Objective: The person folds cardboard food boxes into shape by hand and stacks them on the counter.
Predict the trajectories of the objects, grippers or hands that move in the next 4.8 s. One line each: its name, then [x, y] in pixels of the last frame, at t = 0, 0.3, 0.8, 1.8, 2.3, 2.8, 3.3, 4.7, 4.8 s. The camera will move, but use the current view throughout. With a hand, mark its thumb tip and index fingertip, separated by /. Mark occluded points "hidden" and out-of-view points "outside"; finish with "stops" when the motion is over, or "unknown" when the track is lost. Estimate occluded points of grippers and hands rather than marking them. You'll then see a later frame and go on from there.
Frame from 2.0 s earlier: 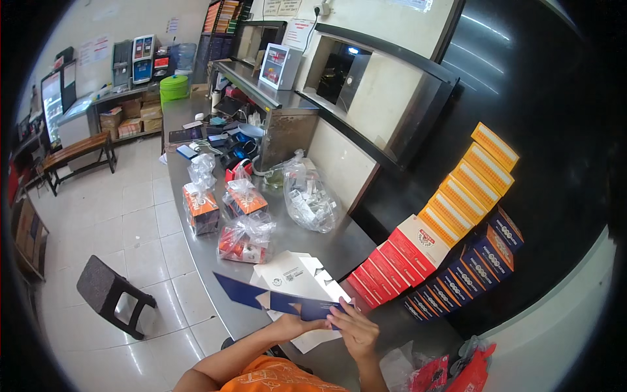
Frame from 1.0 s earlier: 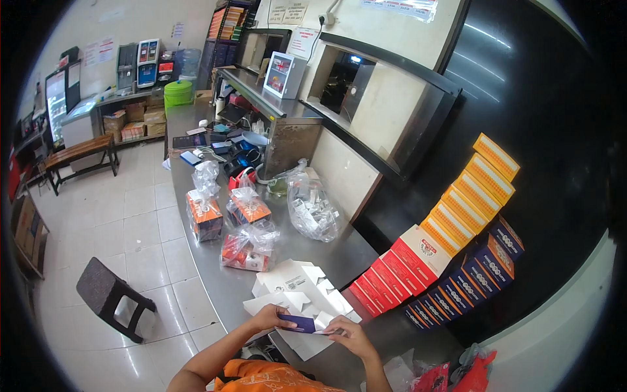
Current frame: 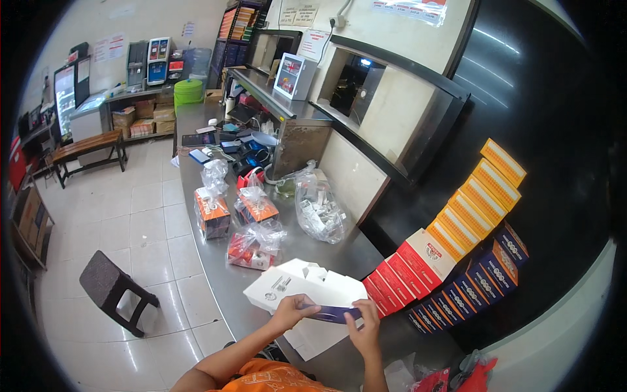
orange and navy cardboard food box: [312, 296] [316, 300] [304, 284] [334, 304] [324, 304] [301, 290] [323, 303] [324, 330] [324, 331]
left hand: [318, 308]/[314, 308] [310, 296]/[309, 297] [323, 300]/[320, 300] [312, 311]/[314, 295] [297, 295]/[308, 283] [268, 266]/[277, 266] [316, 303]/[307, 309] [307, 324]/[300, 317] [308, 324]/[300, 318]
right hand: [349, 311]/[356, 305] [353, 317]/[355, 313] [336, 308]/[335, 294] [361, 299]/[351, 297] [333, 319]/[326, 312] [334, 334]/[344, 310] [324, 339]/[335, 307] [339, 336]/[348, 326] [339, 340]/[340, 332]

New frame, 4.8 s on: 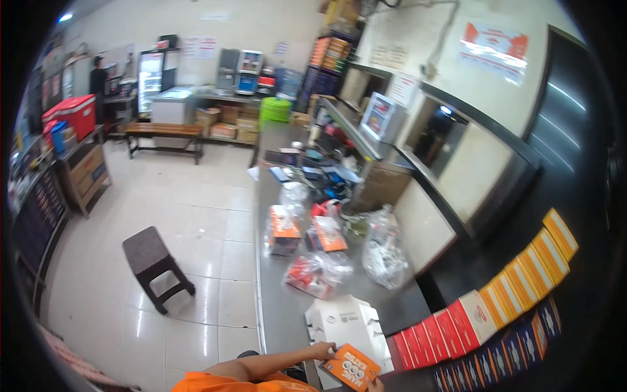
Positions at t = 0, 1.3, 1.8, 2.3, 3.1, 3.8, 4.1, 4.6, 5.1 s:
orange and navy cardboard food box: [352, 367] [355, 362] [354, 367] [354, 368] [351, 366] [517, 337] [552, 331] [549, 327] [548, 323]
left hand: [340, 357]/[334, 349] [346, 348]/[346, 339] [350, 346]/[342, 347] [354, 350]/[349, 346] [345, 342]/[342, 342] [358, 321]/[362, 312] [338, 320]/[342, 316] [313, 317]/[318, 314] [318, 327]/[322, 325]
right hand: [362, 379]/[365, 372] [372, 369]/[381, 366] [371, 362]/[374, 363] [367, 360]/[368, 361] [376, 357]/[382, 358] [500, 363]/[518, 346] [548, 336]/[547, 357] [554, 321]/[543, 351] [406, 363]/[407, 364]

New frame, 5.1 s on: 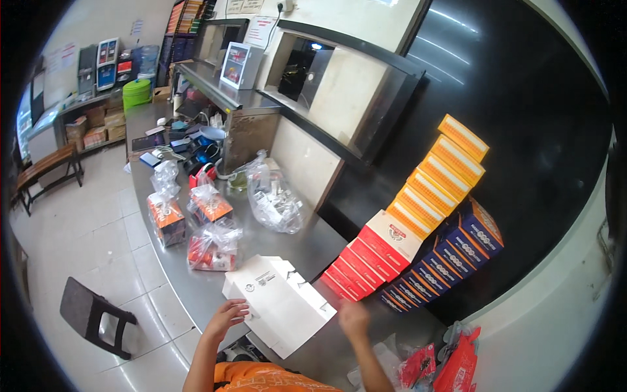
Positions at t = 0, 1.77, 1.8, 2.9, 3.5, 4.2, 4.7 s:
orange and navy cardboard food box: [279, 305] [278, 307] [273, 307] [276, 321] [261, 303] [280, 309] [278, 316]
left hand: [239, 304]/[242, 299] [313, 331]/[320, 306] [312, 337]/[326, 308] [255, 288]/[270, 302] [296, 312]/[295, 295] [283, 349]/[296, 336] [291, 316]/[287, 313]
right hand: [345, 303]/[346, 303] [330, 310]/[329, 300] [334, 307]/[333, 297] [309, 312]/[307, 310] [314, 319]/[309, 313] [315, 305]/[320, 301] [300, 323]/[301, 315]

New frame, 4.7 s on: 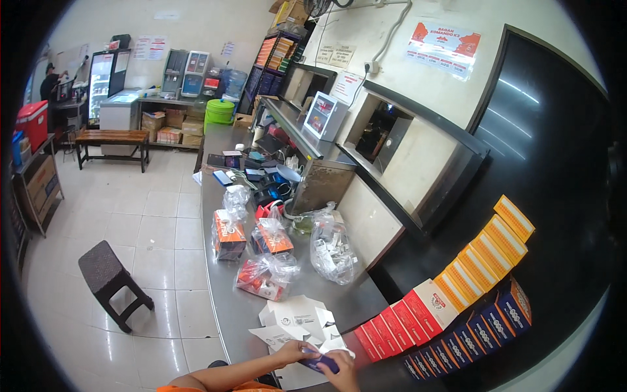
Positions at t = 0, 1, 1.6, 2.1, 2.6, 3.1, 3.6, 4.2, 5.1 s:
orange and navy cardboard food box: [306, 351] [338, 333] [339, 345] [293, 326] [266, 317] [266, 336] [267, 339] [259, 342] [286, 321]
left hand: [318, 354]/[315, 351] [323, 335]/[322, 320] [335, 349]/[341, 333] [276, 307]/[277, 294] [237, 302]/[242, 298] [256, 331]/[256, 329] [262, 343]/[248, 344] [233, 348]/[209, 341] [216, 304]/[222, 294]
right hand: [326, 362]/[330, 355] [358, 326]/[379, 307] [348, 349]/[352, 342] [316, 360]/[307, 354] [299, 357]/[301, 338] [271, 373]/[279, 353] [268, 351]/[270, 342] [293, 340]/[304, 320] [312, 336]/[318, 326]

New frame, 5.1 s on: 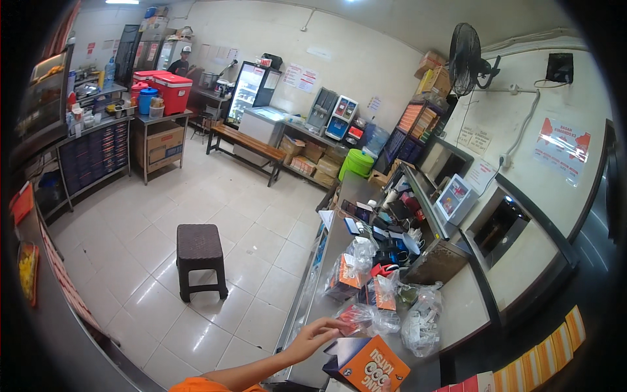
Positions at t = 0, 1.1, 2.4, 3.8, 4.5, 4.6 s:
orange and navy cardboard food box: [368, 365] [341, 359] [327, 349] [342, 354] [356, 353] [357, 353]
left hand: [336, 328]/[343, 323] [315, 355]/[308, 344] [302, 335]/[299, 313] [309, 339]/[303, 312] [320, 349]/[317, 320] [323, 346]/[322, 319]
right hand: [384, 383]/[390, 378] [358, 370]/[374, 365] [347, 372]/[362, 363] [368, 380]/[374, 371] [375, 378]/[386, 368] [377, 379]/[387, 369]

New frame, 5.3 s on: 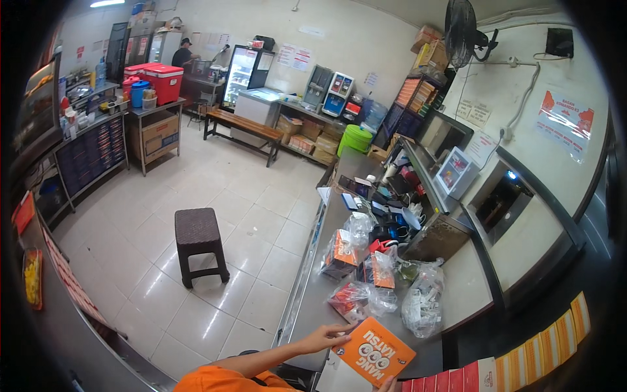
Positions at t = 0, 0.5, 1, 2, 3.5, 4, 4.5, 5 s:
orange and navy cardboard food box: [374, 354] [331, 366] [331, 366] [328, 371] [330, 371] [330, 372] [324, 368] [331, 378]
left hand: [349, 335]/[355, 321] [323, 351]/[321, 337] [327, 345]/[325, 339] [332, 351]/[328, 348] [333, 352]/[327, 349] [330, 351]/[327, 348] [320, 342]/[320, 347] [345, 350]/[346, 360]
right hand: [393, 378]/[392, 373] [354, 381]/[351, 379] [354, 374]/[352, 376] [353, 370]/[351, 371] [355, 370]/[355, 372] [356, 370]/[363, 369] [357, 363]/[356, 365] [350, 388]/[363, 353]

